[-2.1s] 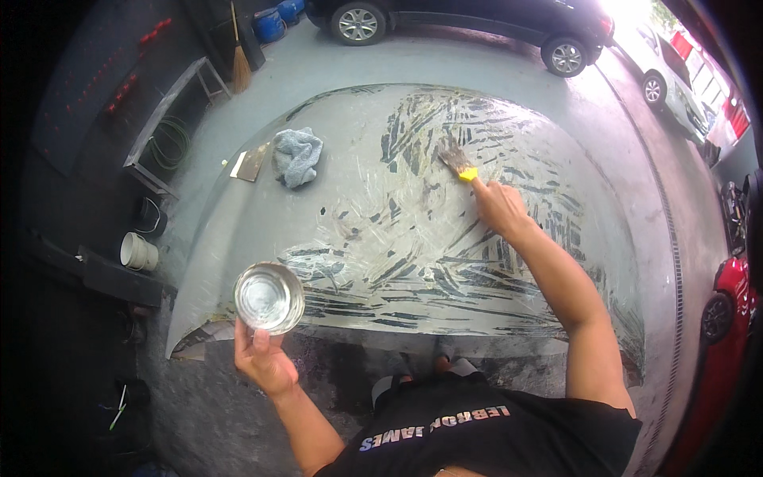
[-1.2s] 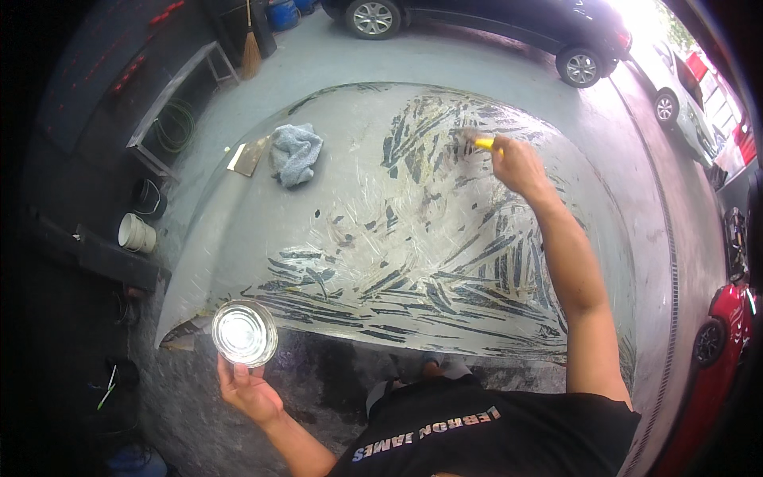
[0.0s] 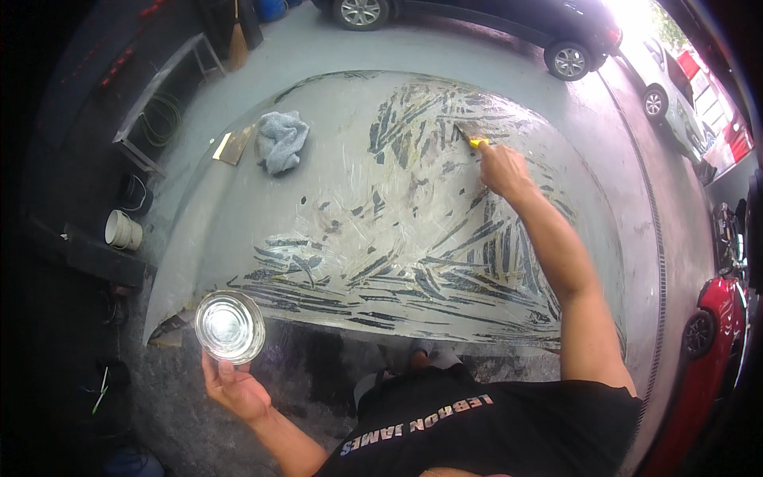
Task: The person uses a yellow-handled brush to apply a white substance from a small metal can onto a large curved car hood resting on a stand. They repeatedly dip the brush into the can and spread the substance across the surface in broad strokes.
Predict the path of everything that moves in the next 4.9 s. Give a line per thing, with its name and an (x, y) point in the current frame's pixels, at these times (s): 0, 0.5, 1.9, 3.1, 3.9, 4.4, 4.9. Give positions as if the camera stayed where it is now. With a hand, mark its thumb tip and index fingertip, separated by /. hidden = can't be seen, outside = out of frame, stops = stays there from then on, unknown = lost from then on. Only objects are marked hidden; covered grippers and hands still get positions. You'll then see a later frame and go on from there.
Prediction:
yellow-handled paintbrush: (473, 140) (448, 144) (508, 157) (493, 159) (444, 163) (482, 190) (543, 221)
small green metal can: (229, 327) (222, 332) (222, 334) (228, 343) (221, 344) (233, 293) (273, 260)
left hand: (222, 359)/(207, 333) (214, 366)/(205, 340) (213, 366)/(205, 341) (219, 376)/(211, 347) (213, 375)/(205, 348) (210, 327)/(215, 298) (250, 296)/(256, 264)
right hand: (489, 157)/(487, 151) (466, 157)/(464, 149) (522, 172)/(522, 167) (514, 174)/(515, 170) (464, 180)/(466, 173) (502, 214)/(501, 202) (559, 248)/(557, 240)

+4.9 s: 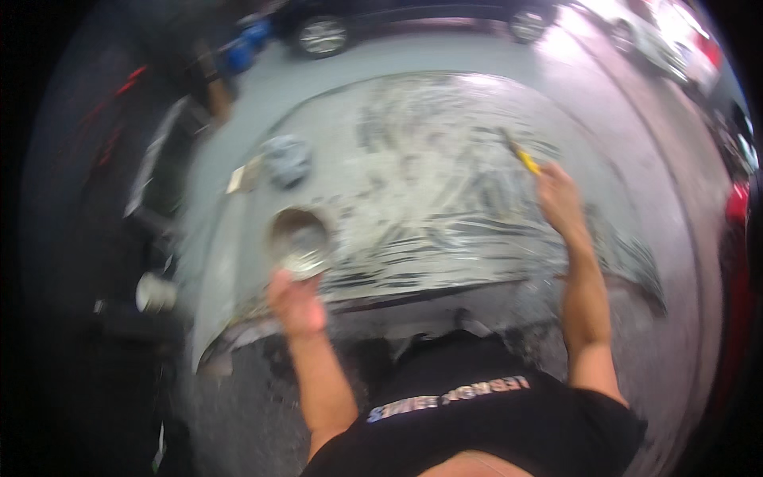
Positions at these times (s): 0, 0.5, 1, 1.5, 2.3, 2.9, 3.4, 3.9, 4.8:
yellow-handled paintbrush: (522, 155) (438, 225) (458, 207) (462, 222) (448, 208) (469, 184) (444, 196) (468, 127) (435, 96)
small green metal can: (299, 243) (386, 200) (410, 204) (424, 206) (416, 197) (392, 179) (381, 182) (278, 275) (272, 330)
left hand: (284, 276)/(286, 251) (359, 225)/(365, 192) (378, 221)/(389, 195) (389, 215)/(403, 199) (401, 219)/(384, 184) (382, 196)/(369, 178) (380, 199)/(361, 184) (271, 300)/(257, 287) (267, 356)/(253, 350)
right hand: (544, 173)/(542, 169) (473, 261)/(474, 244) (487, 246)/(493, 242) (502, 235)/(497, 236) (475, 206)/(469, 226) (502, 203)/(492, 215) (469, 214)/(456, 222) (489, 134)/(488, 129) (452, 99)/(451, 98)

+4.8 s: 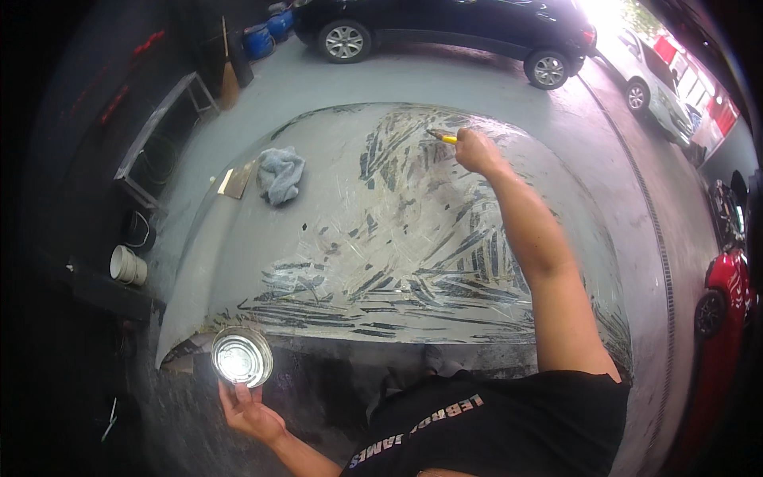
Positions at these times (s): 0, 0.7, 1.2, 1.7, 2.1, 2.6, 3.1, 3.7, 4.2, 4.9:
yellow-handled paintbrush: (445, 137) (424, 166) (431, 142) (486, 152) (460, 205) (494, 206) (518, 248) (516, 248) (524, 238) (520, 246)
small green metal can: (242, 357) (245, 363) (246, 359) (241, 360) (244, 352) (247, 334) (243, 325) (260, 316) (251, 322) (246, 330)
left hand: (236, 383)/(221, 371) (241, 390)/(224, 378) (240, 389)/(224, 375) (237, 386)/(220, 373) (236, 380)/(223, 365) (235, 363)/(224, 347) (226, 353)/(226, 335) (242, 345)/(237, 319) (233, 353)/(227, 330) (230, 361)/(225, 339)
right hand: (461, 144)/(460, 142) (442, 180)/(440, 172) (439, 165)/(441, 155) (501, 159)/(496, 148) (481, 220)/(482, 212) (510, 227)/(510, 216) (532, 271)/(534, 259) (524, 275)/(526, 263) (533, 264)/(533, 251) (534, 267)/(530, 260)

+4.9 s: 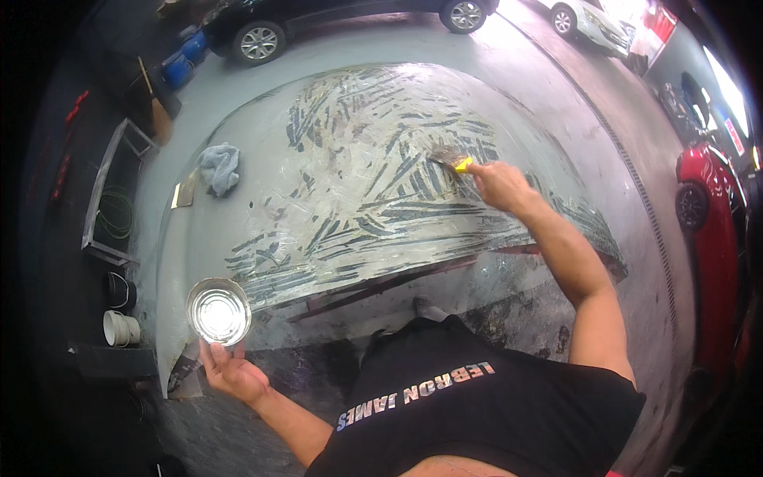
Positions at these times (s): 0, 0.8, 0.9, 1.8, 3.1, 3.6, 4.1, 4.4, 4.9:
yellow-handled paintbrush: (459, 162) (467, 142) (470, 150) (478, 149) (491, 131) (505, 126) (515, 136) (493, 126) (495, 128)
small green metal can: (219, 312) (223, 298) (225, 299) (407, 138) (460, 115) (461, 105) (435, 83) (357, 93) (240, 251)
left hand: (211, 345)/(205, 329) (212, 331)/(205, 314) (214, 330)/(207, 314) (392, 137)/(384, 133) (467, 124)/(445, 101) (463, 117)/(448, 85) (435, 91)/(414, 74) (337, 101)/(327, 96) (223, 274)/(215, 257)
right hand: (479, 178)/(474, 173) (482, 161)/(480, 157) (483, 172)/(480, 167) (495, 160)/(491, 168) (509, 154)/(504, 143) (519, 143)/(516, 136) (528, 151)/(520, 149) (507, 138)/(501, 130) (510, 146)/(500, 134)

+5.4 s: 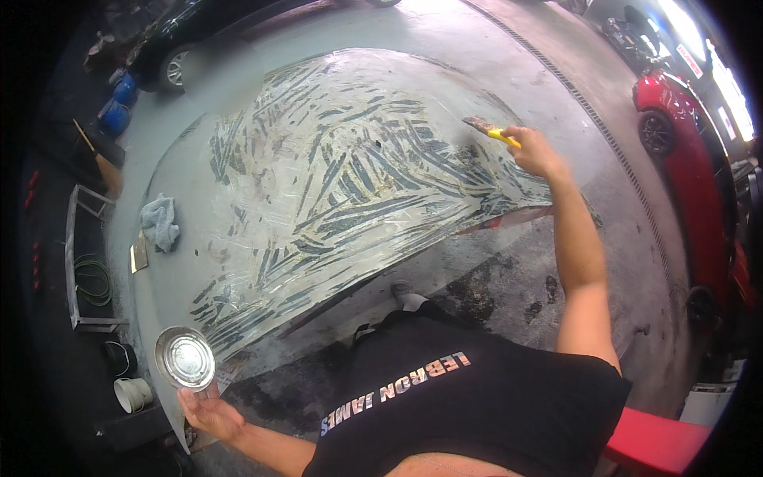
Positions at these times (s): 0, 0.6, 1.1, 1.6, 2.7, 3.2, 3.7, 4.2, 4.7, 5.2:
yellow-handled paintbrush: (492, 132) (495, 177) (436, 238) (458, 221) (463, 199) (383, 121) (439, 148) (446, 147) (487, 129) (479, 168)
small green metal can: (185, 359) (188, 345) (192, 347) (207, 344) (292, 374) (293, 424) (281, 381) (255, 401) (250, 374) (240, 376)
left hand: (181, 390)/(178, 371) (180, 379)/(179, 361) (183, 382)/(181, 363) (194, 378)/(189, 355) (288, 401)/(274, 378) (300, 449)/(293, 428) (284, 412)/(277, 390) (263, 435)/(254, 412) (252, 409)/(247, 385) (243, 411)/(239, 389)
right hand: (511, 151)/(503, 138) (511, 201)/(510, 184) (463, 267)/(459, 247) (487, 225)/(488, 227) (472, 186)/(468, 178) (416, 122)/(408, 111) (467, 142)/(459, 130) (479, 151)/(470, 136) (512, 161)/(505, 142) (508, 179)/(503, 163)

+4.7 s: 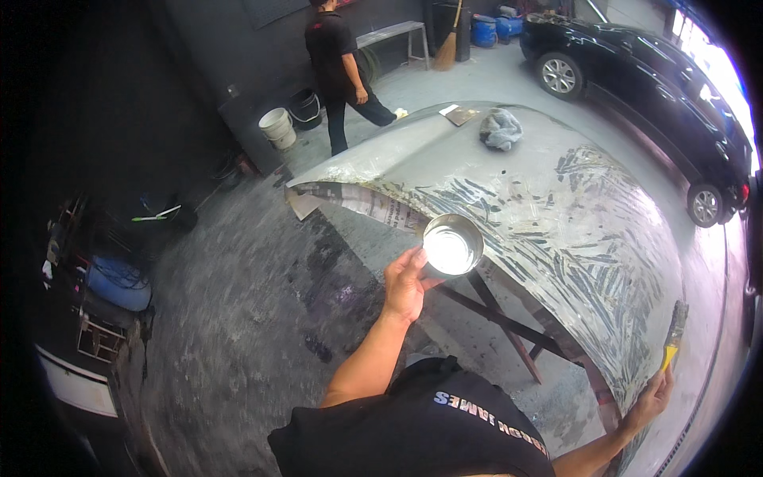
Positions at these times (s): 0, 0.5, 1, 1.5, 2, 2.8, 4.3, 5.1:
yellow-handled paintbrush: (672, 342) (643, 358) (672, 364) (666, 375) (674, 427) outside (580, 285) (552, 283)
small green metal can: (452, 246) (449, 236) (430, 231) (422, 234) (448, 226) (509, 210) (415, 212) (386, 222)
left hand: (420, 252)/(429, 244) (418, 244)/(427, 237) (399, 238)/(410, 233) (391, 242)/(403, 236) (417, 232)/(426, 212) (491, 217)/(486, 194) (385, 220)/(392, 209) (359, 231)/(368, 223)
right hand: (660, 372)/(668, 361) (645, 382)/(652, 373) (655, 393)/(661, 383) (650, 401)/(656, 394) (647, 448)/(657, 443) outside (585, 312)/(588, 299) (560, 304)/(560, 292)

